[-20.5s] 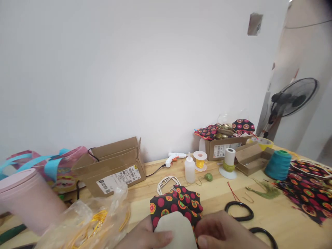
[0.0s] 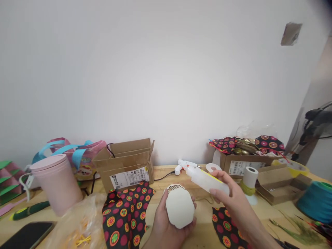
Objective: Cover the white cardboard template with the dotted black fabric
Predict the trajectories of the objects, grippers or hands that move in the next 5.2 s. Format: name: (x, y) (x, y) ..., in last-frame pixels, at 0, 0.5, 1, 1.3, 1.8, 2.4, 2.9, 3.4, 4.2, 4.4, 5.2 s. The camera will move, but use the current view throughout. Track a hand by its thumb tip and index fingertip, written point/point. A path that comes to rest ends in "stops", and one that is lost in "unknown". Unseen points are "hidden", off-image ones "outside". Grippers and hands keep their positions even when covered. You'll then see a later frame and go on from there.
white cardboard template: (180, 207) (186, 212) (188, 210) (183, 212) (187, 211) (195, 221) (197, 223) (193, 217) stops
translucent glue bottle: (209, 182) (219, 179) (221, 178) (214, 182) (218, 181) (231, 183) (229, 192) (230, 193) (227, 188) (227, 189) (223, 196)
left hand: (171, 188)/(182, 188) (177, 192)/(190, 192) (176, 191)/(194, 195) (192, 208)/(191, 198) (178, 192)/(193, 197) (181, 196)/(205, 206) (185, 197)/(205, 207) (182, 196)/(204, 200) (181, 196)/(204, 200) (181, 196)/(204, 201) (181, 196)/(200, 199)
right hand: (209, 187)/(210, 175) (228, 171)/(217, 170) (228, 172)/(218, 167) (214, 181)/(214, 170) (215, 180)/(216, 170) (224, 180)/(224, 181) (210, 197)/(218, 178) (215, 197)/(220, 179) (215, 190)/(218, 179) (214, 190)/(218, 179) (208, 198)/(215, 184)

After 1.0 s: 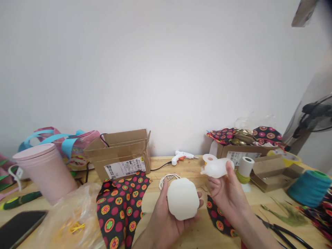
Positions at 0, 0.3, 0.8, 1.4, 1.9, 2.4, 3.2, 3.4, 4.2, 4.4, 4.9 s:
white cardboard template: (183, 199) (178, 201) (181, 200) (189, 208) (191, 211) (188, 205) (187, 205) (188, 205) (188, 205) (188, 205) (182, 198)
translucent glue bottle: (217, 168) (210, 172) (214, 171) (226, 173) (223, 182) (224, 182) (221, 178) (222, 178) (217, 185) (220, 184) (224, 175)
left hand: (172, 180)/(190, 184) (187, 197)/(186, 187) (173, 182)/(188, 186) (176, 185)/(200, 195) (180, 187)/(200, 196) (177, 185)/(199, 189) (176, 185)/(199, 189) (176, 185)/(199, 190) (177, 185)/(195, 188) (178, 184)/(196, 188) (172, 180)/(187, 183)
right hand: (224, 162)/(214, 157) (210, 171)/(211, 160) (211, 169)/(212, 160) (220, 170)/(220, 170) (206, 185)/(214, 168) (211, 186)/(216, 168) (210, 179)/(214, 168) (210, 179)/(214, 169) (204, 187)/(211, 174) (207, 185)/(214, 173) (216, 174)/(218, 166)

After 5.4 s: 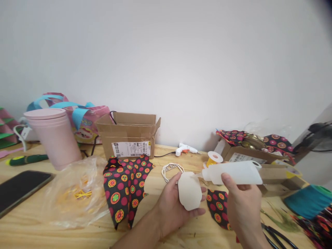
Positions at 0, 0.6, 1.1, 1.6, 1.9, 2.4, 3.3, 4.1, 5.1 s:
white cardboard template: (190, 191) (192, 193) (192, 193) (193, 191) (185, 186) (177, 178) (178, 182) (195, 202) (198, 196)
translucent glue bottle: (232, 173) (231, 173) (231, 174) (232, 171) (221, 168) (223, 166) (200, 173) stops
black scissors: (274, 235) (274, 235) (274, 235) (274, 235) (274, 235) (274, 235) (274, 235) (264, 234) outside
left hand: (182, 172)/(200, 178) (184, 175)/(201, 178) (184, 174)/(202, 179) (183, 174)/(205, 180) (178, 169)/(193, 174) (170, 165)/(183, 166) (170, 170)/(175, 165) (190, 186)/(184, 175) (245, 226)/(242, 225)
right hand: (220, 172)/(226, 162) (220, 172)/(227, 161) (218, 173)/(222, 166) (228, 167)/(228, 160) (231, 160)/(234, 151) (231, 181)/(223, 156) (219, 176)/(216, 168) outside/(288, 239) outside/(317, 243)

